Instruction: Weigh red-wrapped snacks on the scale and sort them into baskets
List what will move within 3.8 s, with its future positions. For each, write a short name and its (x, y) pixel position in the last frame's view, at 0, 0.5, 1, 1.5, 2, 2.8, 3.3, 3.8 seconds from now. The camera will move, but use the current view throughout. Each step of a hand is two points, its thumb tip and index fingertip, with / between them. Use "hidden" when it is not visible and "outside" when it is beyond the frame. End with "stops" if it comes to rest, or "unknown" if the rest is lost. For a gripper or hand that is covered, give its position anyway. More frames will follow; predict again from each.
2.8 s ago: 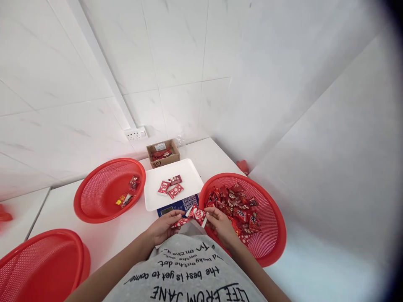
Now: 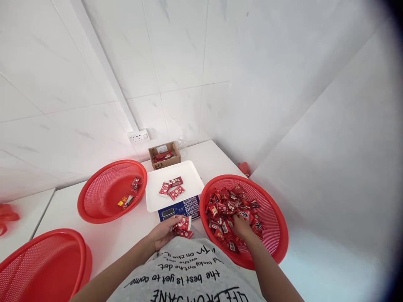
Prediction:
red snack packet with white ends: (183, 223) (184, 225) (183, 225) (182, 227) (184, 221) (231, 215) stops
left hand: (181, 216)/(184, 218) (181, 218)/(183, 219) (181, 218)/(183, 219) (181, 218)/(182, 220) (188, 216)/(187, 214) (179, 205)/(178, 193) (182, 200)/(181, 186) (181, 197)/(182, 188)

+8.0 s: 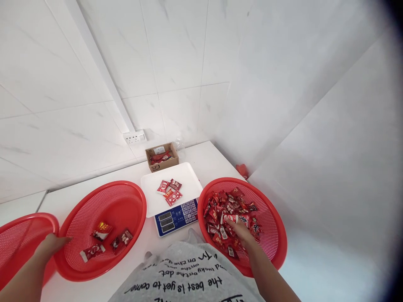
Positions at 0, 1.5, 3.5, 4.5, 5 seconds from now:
red plastic mesh basket: hidden (102, 193) (105, 202) stops
red polka-dot snack packet: (173, 196) (173, 196) (170, 204) (100, 221) (100, 221)
red and white snack packet: (164, 187) (164, 187) (164, 187) (164, 186) (125, 188)

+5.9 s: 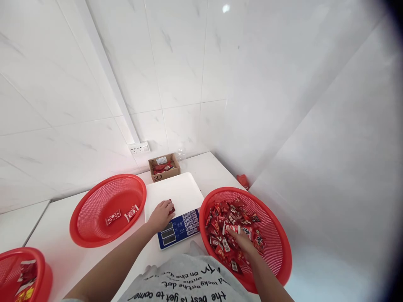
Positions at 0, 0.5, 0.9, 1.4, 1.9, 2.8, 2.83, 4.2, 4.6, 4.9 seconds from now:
red polka-dot snack packet: hidden hidden hidden hidden (203, 235) (182, 243) (182, 242) (171, 191) stops
red snack packet with white ends: (233, 229) (233, 229) (232, 230) (232, 229) (207, 223) (184, 230) (183, 230) (186, 235) (198, 236) (228, 209)
dark red snack packet: (171, 208) (160, 209) (133, 207) hidden hidden hidden hidden hidden hidden hidden
left hand: (173, 214)/(176, 209) (160, 212)/(166, 209) (129, 208)/(135, 204) (155, 211)/(156, 202) (192, 235)/(192, 222) (183, 230)/(184, 228) (183, 230)/(184, 228) (187, 241)/(186, 241) (193, 233)/(190, 238) (186, 230)/(184, 233)
right hand: (227, 227)/(228, 226) (228, 227)/(229, 225) (227, 227)/(227, 226) (227, 227)/(227, 225) (205, 219)/(200, 222) (181, 244)/(179, 233) (180, 244)/(178, 233) (181, 240)/(178, 232) (195, 234)/(191, 233) (227, 211)/(222, 207)

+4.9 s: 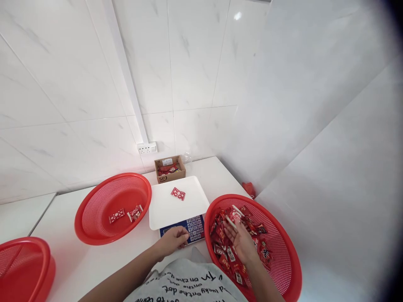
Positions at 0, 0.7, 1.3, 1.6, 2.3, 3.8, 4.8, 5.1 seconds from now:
red polka-dot snack packet: (178, 194) (179, 195) (176, 205) (173, 206) (173, 206) (175, 205) (178, 198) (178, 198)
dark red snack packet: hidden hidden hidden hidden (201, 243) (168, 215) stops
left hand: (192, 236)/(189, 239) (181, 203)/(185, 195) (178, 217)/(180, 202) (183, 234)/(183, 217) (200, 240)/(200, 241) (177, 221)/(177, 207) (177, 223)/(177, 209) (177, 223)/(177, 211)
right hand: (235, 219)/(228, 214) (219, 247)/(221, 227) (220, 248)/(221, 232) (223, 241)/(220, 240) (197, 238)/(198, 242) (227, 248)/(229, 229) stops

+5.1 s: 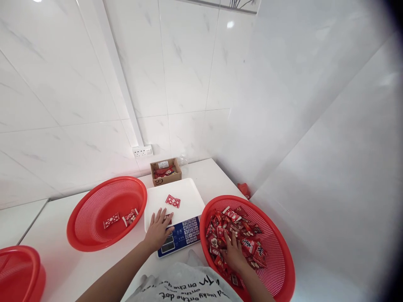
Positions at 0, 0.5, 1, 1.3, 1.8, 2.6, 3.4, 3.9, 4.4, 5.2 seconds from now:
bright red snack packet: hidden hidden hidden hidden hidden (227, 235) (202, 238) (176, 206) stops
dark red packet with patterned edge: hidden hidden hidden hidden hidden hidden hidden hidden (218, 243) (208, 246)
left hand: (173, 226)/(173, 213) (171, 228)/(172, 215) (164, 221)/(169, 217) (164, 221)/(169, 217) (168, 218)/(172, 213) (186, 236)/(192, 228) (199, 232)/(195, 237) (177, 210)/(168, 206) (186, 221)/(183, 217) (200, 234)/(197, 238)
right hand: (225, 250)/(226, 231) (225, 250)/(225, 231) (225, 249)/(226, 231) (226, 249)/(225, 231) (225, 250)/(225, 231) (227, 238)/(220, 230) (204, 248)/(205, 241) (218, 253)/(215, 232) (224, 253)/(217, 242) (211, 257)/(207, 251)

